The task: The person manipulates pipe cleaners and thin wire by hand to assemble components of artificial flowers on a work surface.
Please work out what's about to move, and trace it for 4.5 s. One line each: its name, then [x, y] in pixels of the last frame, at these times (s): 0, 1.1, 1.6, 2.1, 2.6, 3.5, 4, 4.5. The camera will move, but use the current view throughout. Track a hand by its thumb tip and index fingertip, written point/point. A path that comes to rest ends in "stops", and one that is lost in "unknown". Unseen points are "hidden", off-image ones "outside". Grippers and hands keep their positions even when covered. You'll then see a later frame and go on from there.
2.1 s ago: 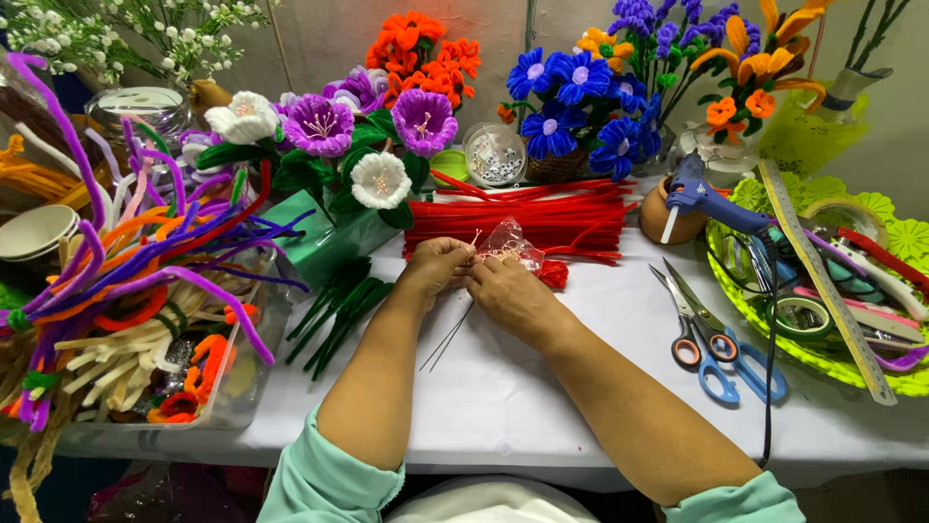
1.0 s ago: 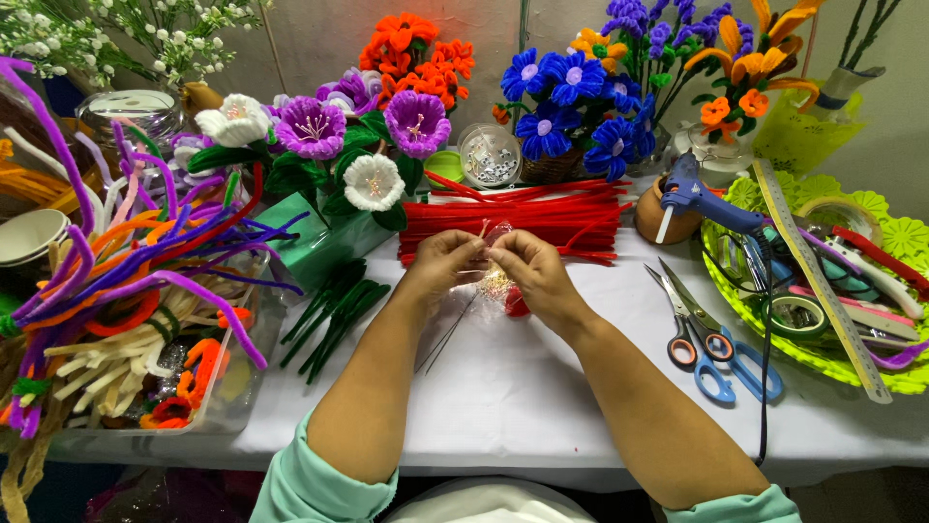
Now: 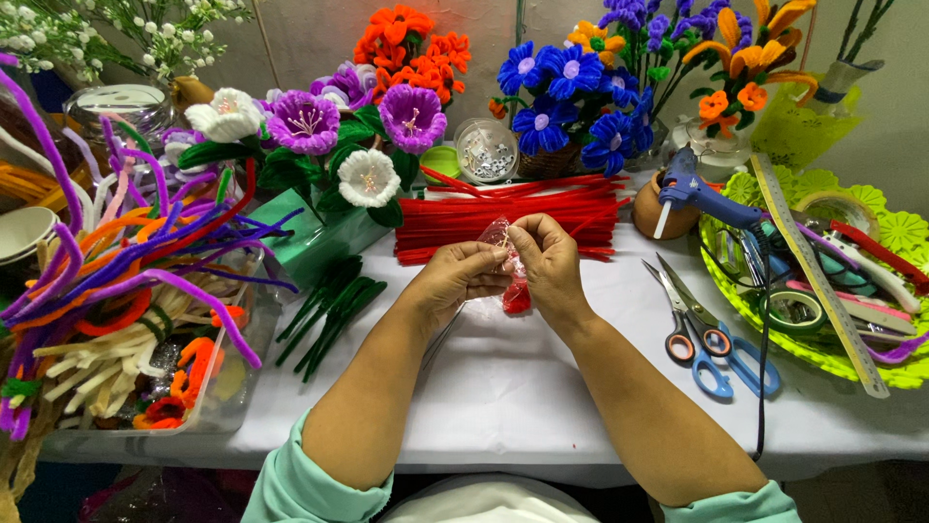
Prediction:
clear plastic bag of stamens: [507, 267] [502, 245] [505, 245] [502, 274] [501, 274] [502, 270] [505, 276] [504, 283]
small bunch of flower stamens: [504, 248] [472, 240] [469, 236] [486, 235] [495, 243] [487, 238] [504, 244] [503, 240]
left hand: [505, 251]/[508, 255] [476, 250]/[476, 249] [471, 252]/[472, 250] [489, 244]/[487, 245] [501, 248]/[501, 246] [492, 247]/[491, 241] [502, 252]/[501, 254] [500, 249]/[501, 252]
right hand: [510, 225]/[507, 229] [477, 280]/[473, 280] [475, 281]/[473, 274] [503, 244]/[501, 245] [503, 243]/[503, 245] [516, 236]/[513, 235] stops

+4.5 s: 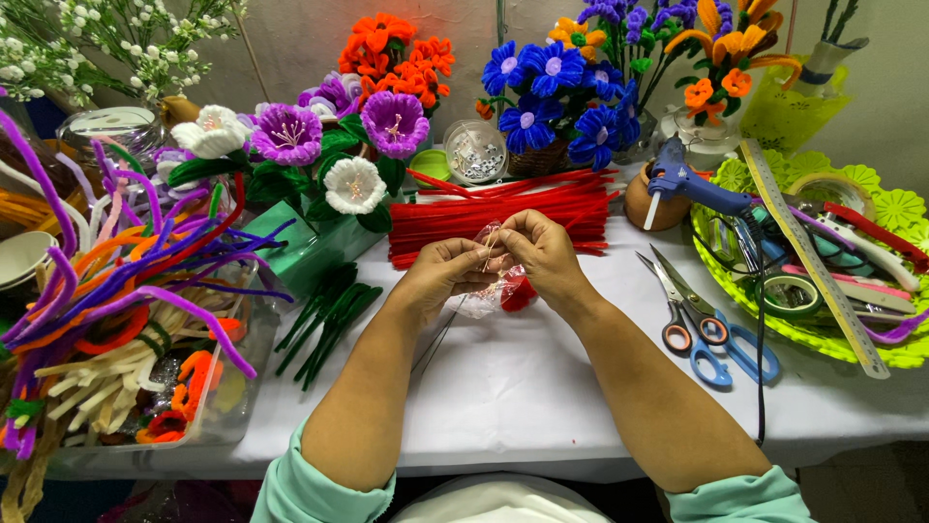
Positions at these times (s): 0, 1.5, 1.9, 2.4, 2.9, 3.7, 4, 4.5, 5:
clear plastic bag of stamens: [493, 283] [491, 282] [487, 285] [489, 276] [491, 249] [484, 277] [488, 277] stops
small bunch of flower stamens: [491, 241] [494, 249] [491, 248] [481, 240] [464, 243] [466, 244] [479, 244] stops
left hand: [488, 249]/[490, 253] [502, 255]/[500, 251] [494, 247]/[498, 244] [481, 245]/[481, 244] [465, 253]/[467, 253] [467, 253]/[470, 255] [482, 250]/[481, 250] stops
right hand: [500, 230]/[498, 232] [490, 235]/[490, 233] [487, 237]/[487, 235] [485, 245]/[483, 235] [467, 297]/[459, 292] [478, 257]/[474, 249] [484, 239]/[484, 230] [480, 239]/[480, 229] [496, 231]/[492, 223]

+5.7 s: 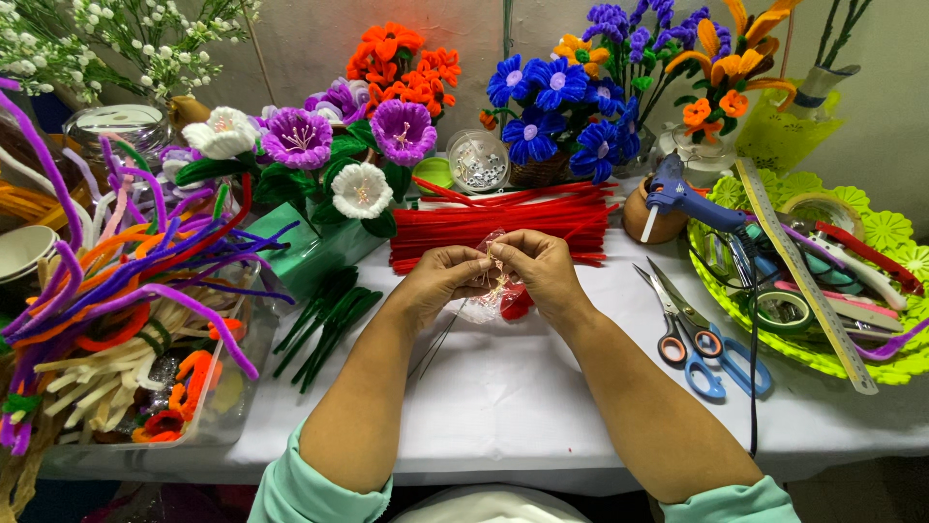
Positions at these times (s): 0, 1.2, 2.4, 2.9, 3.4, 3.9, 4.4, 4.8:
clear plastic bag of stamens: [495, 285] [488, 278] [492, 235] [466, 163] [475, 161] stops
small bunch of flower stamens: [489, 257] [459, 230] [429, 224] [420, 216] [450, 222] [488, 263] stops
left hand: [492, 260]/[494, 262] [462, 237]/[461, 236] [433, 222]/[430, 223] [428, 224]/[422, 231] [454, 232]/[454, 231] [496, 271]/[499, 265] [492, 273]/[495, 270] [488, 252]/[493, 253]
right hand: [488, 247]/[488, 240] [486, 296]/[479, 265] [523, 235]/[529, 222] [471, 177]/[484, 174] [494, 204]/[481, 189] [501, 265]/[486, 257] [499, 270]/[493, 268] [504, 261]/[504, 262]

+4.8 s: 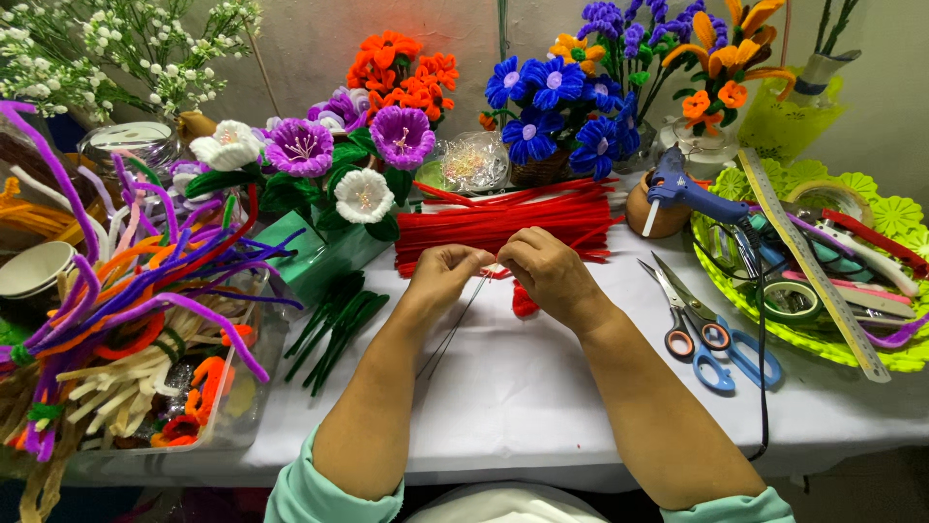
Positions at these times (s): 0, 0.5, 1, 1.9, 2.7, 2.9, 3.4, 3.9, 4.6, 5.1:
small bunch of flower stamens: [491, 264] [492, 268] [490, 257] [493, 250] [490, 249] [490, 249] [509, 241] [501, 249] [498, 255] [489, 251]
left hand: [488, 252]/[493, 253] [497, 272]/[497, 264] [487, 257]/[492, 252] [492, 244]/[492, 242] [487, 246]/[489, 243] [486, 246]/[488, 245] [488, 240]/[488, 234] [499, 247]/[501, 240] [496, 244]/[498, 243] [487, 243]/[489, 250]
right hand: [504, 260]/[504, 261] [499, 263]/[501, 266] [492, 254]/[494, 253] [493, 252]/[497, 252] [492, 252]/[492, 246] [494, 251]/[491, 247] [515, 244]/[513, 239] [505, 250]/[503, 246] [500, 256]/[498, 254] [492, 256]/[491, 246]

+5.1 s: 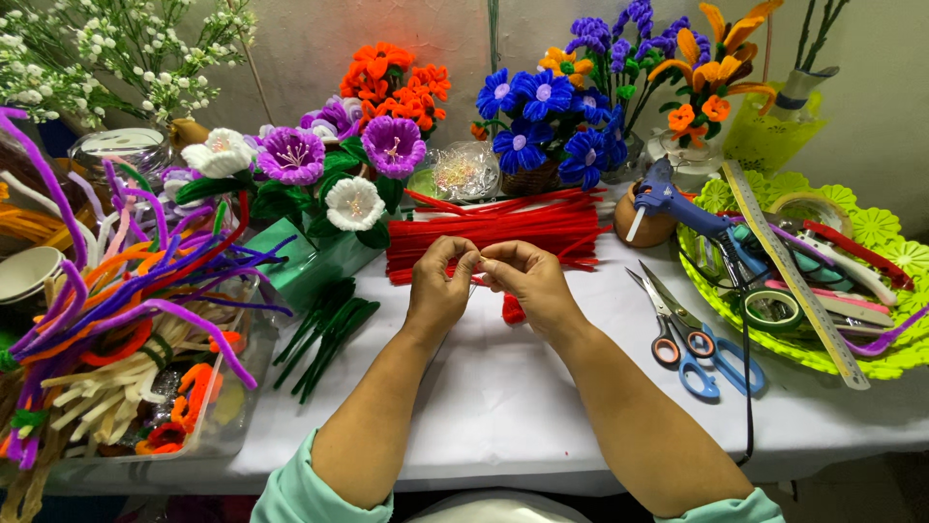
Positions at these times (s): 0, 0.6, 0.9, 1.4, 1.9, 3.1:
small bunch of flower stamens: [479, 259] [487, 258] [501, 253] [495, 265] [487, 254] [487, 257]
thin folded wire: [448, 332] [448, 332] [457, 323] [436, 316] [466, 249] [469, 244]
left hand: [476, 250]/[479, 257] [485, 257]/[483, 251] [469, 302]/[459, 295] [455, 261]/[461, 262] [486, 255]/[487, 251] [482, 256]/[486, 255]
right hand: [481, 263]/[481, 253] [493, 255]/[491, 255] [504, 252]/[500, 251] [498, 269]/[495, 266] [491, 250]/[489, 254] [489, 258]/[486, 247]

